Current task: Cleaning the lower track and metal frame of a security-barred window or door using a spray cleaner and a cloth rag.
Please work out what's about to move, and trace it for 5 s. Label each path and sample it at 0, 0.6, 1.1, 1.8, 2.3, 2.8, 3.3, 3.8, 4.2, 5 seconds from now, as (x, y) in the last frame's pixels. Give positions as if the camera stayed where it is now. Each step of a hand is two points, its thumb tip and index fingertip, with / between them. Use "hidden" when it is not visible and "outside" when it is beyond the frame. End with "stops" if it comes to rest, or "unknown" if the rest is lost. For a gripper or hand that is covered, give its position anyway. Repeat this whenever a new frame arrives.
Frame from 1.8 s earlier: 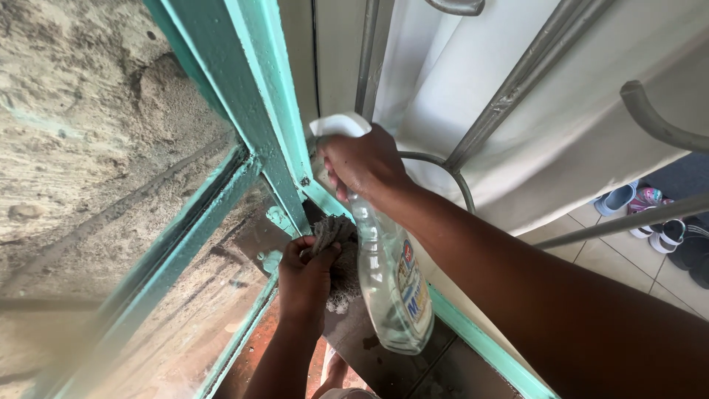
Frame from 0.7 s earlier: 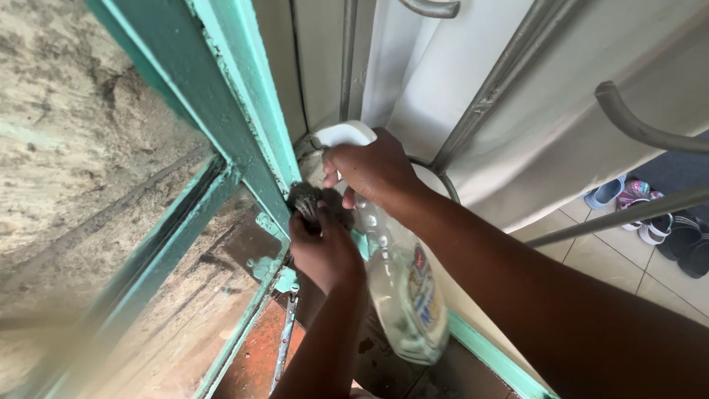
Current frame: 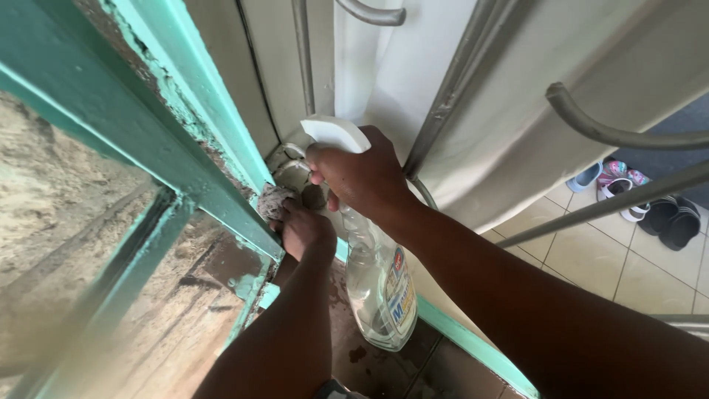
clear spray bottle with white trigger: (372, 250) (381, 244) (380, 248) (382, 247) (379, 244) (377, 246) (380, 247) (398, 259) (432, 284) (481, 342)
gray cloth rag: (282, 203) (288, 211) (268, 205) (266, 200) (281, 130) (288, 182) (272, 197) (297, 205) (342, 237) (370, 283)
left hand: (310, 211)/(292, 206) (302, 192)/(300, 222) (304, 196)/(274, 212) (297, 204)/(270, 203) (308, 146)/(302, 142) (302, 188)/(294, 179) (303, 194)/(256, 202) (316, 216)/(286, 204) (365, 250)/(344, 235) (358, 278)/(387, 255)
right hand: (310, 157)/(311, 154) (320, 154)/(321, 151) (321, 156)/(325, 150) (320, 155)/(320, 153) (322, 151)/(328, 160) (319, 153)/(322, 162) (324, 155)/(326, 158) (340, 166)/(337, 161) (380, 185)/(374, 182) (436, 244)/(417, 227)

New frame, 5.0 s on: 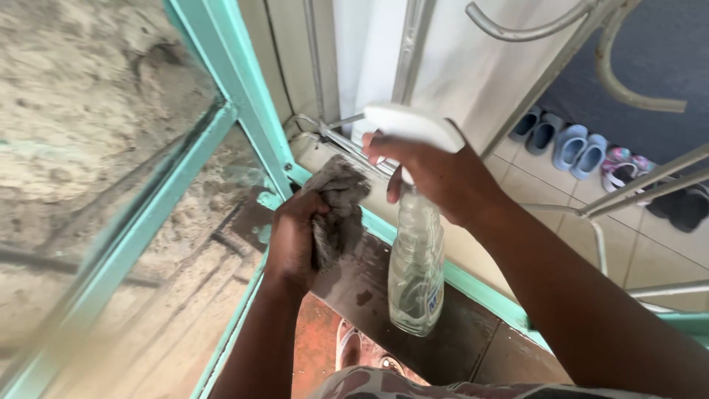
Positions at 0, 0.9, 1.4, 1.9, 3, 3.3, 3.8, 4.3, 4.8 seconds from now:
clear spray bottle with white trigger: (418, 233) (354, 192) (316, 128) (380, 121) (379, 116) (381, 120) (378, 106) (375, 115) (387, 112)
gray cloth rag: (336, 205) (254, 175) (148, 163) hidden (257, 108) (279, 170) (266, 172) (272, 203) (271, 189)
left hand: (325, 198)/(351, 185) (274, 159)/(272, 141) (158, 181)/(75, 92) outside (245, 105)/(245, 90) (268, 145)/(268, 129) (289, 176)/(278, 176) (291, 199)/(281, 197) (288, 198)/(283, 195)
right hand: (373, 147)/(368, 149) (292, 93)/(289, 91) outside outside outside outside outside outside outside

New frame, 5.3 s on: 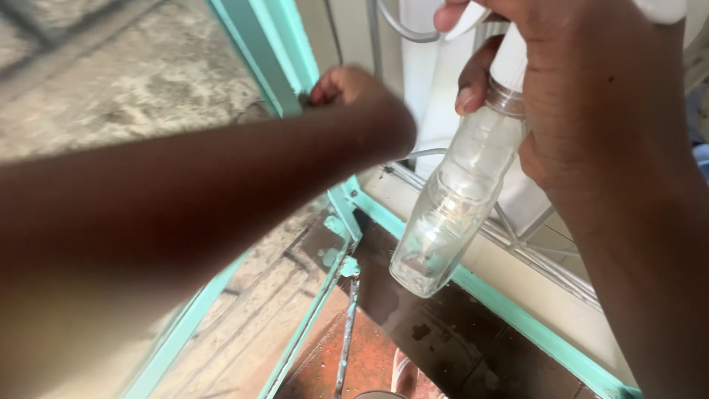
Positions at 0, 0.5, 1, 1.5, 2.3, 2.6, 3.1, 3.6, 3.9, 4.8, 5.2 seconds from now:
clear spray bottle with white trigger: (468, 172) (488, 182) (480, 177) (474, 170) (467, 143) (458, 141) (462, 138) (469, 137) (473, 136) (575, 263) outside
gray cloth rag: (309, 102) (340, 162) (317, 135) (335, 186) (384, 242) (376, 241) (347, 227) (352, 232) (374, 272) (386, 254) (378, 392)
left hand: (340, 175)/(329, 159) (353, 190)/(350, 164) (347, 177)/(326, 150) (348, 216)/(343, 207) (371, 248)/(369, 235) (370, 256)/(366, 235) (362, 244)/(359, 231) (367, 266)/(371, 244) (355, 302)/(367, 264) (381, 242)/(381, 237) (368, 374)/(379, 368)
right hand: outside/(456, 7) outside outside outside outside/(459, 4) outside/(450, 6) outside/(461, 3) outside/(481, 4) outside/(491, 11) (648, 62)/(612, 70) outside

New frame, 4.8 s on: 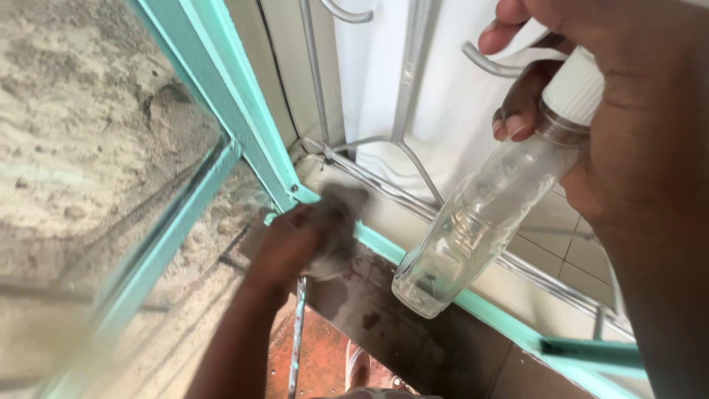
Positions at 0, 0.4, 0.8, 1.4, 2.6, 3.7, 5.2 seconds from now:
clear spray bottle with white trigger: (498, 194) (592, 305) outside outside outside (441, 353) (458, 365)
gray cloth rag: (336, 227) (334, 362) outside outside (193, 362) hidden (253, 305)
left hand: (330, 215)/(329, 211) (323, 345)/(334, 339) outside outside (192, 387)/(149, 351) (280, 246)/(271, 244) (243, 341)/(250, 304)
right hand: (547, 6)/(521, 17) (655, 95)/(602, 93) (467, 306)/(434, 263) (375, 281)/(358, 265) (389, 273)/(374, 253) (402, 222)/(392, 212) (426, 225)/(407, 215)

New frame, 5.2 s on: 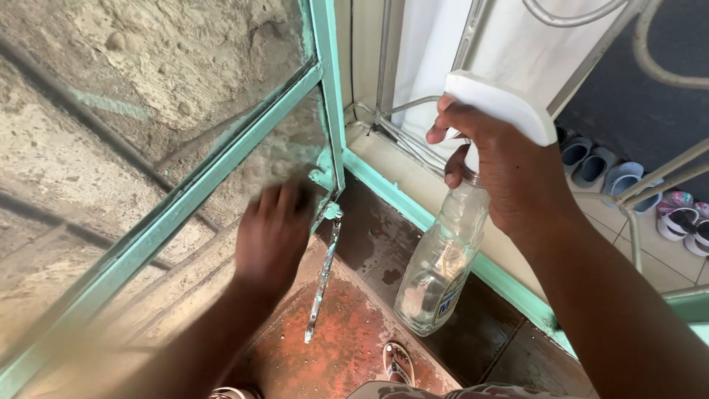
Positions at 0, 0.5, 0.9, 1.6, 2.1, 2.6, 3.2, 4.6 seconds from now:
clear spray bottle with white trigger: (454, 222) (443, 221) (464, 222) (496, 207) (509, 202) (510, 209) (540, 212) outside
gray cloth rag: (304, 194) (285, 175) (299, 260) (356, 187) (333, 220) (369, 165) (444, 148) outside
left hand: (292, 219)/(302, 192) (268, 184)/(289, 163) (285, 272)/(288, 264) (343, 192)/(343, 190) (322, 249)/(330, 230) (357, 163)/(350, 163) (460, 152)/(442, 157) outside
right hand: (449, 108)/(436, 110) (428, 110)/(417, 106) (451, 106)/(439, 107) (502, 99)/(486, 108) (513, 103)/(501, 115) (518, 105)/(507, 112) (554, 99)/(540, 111) outside

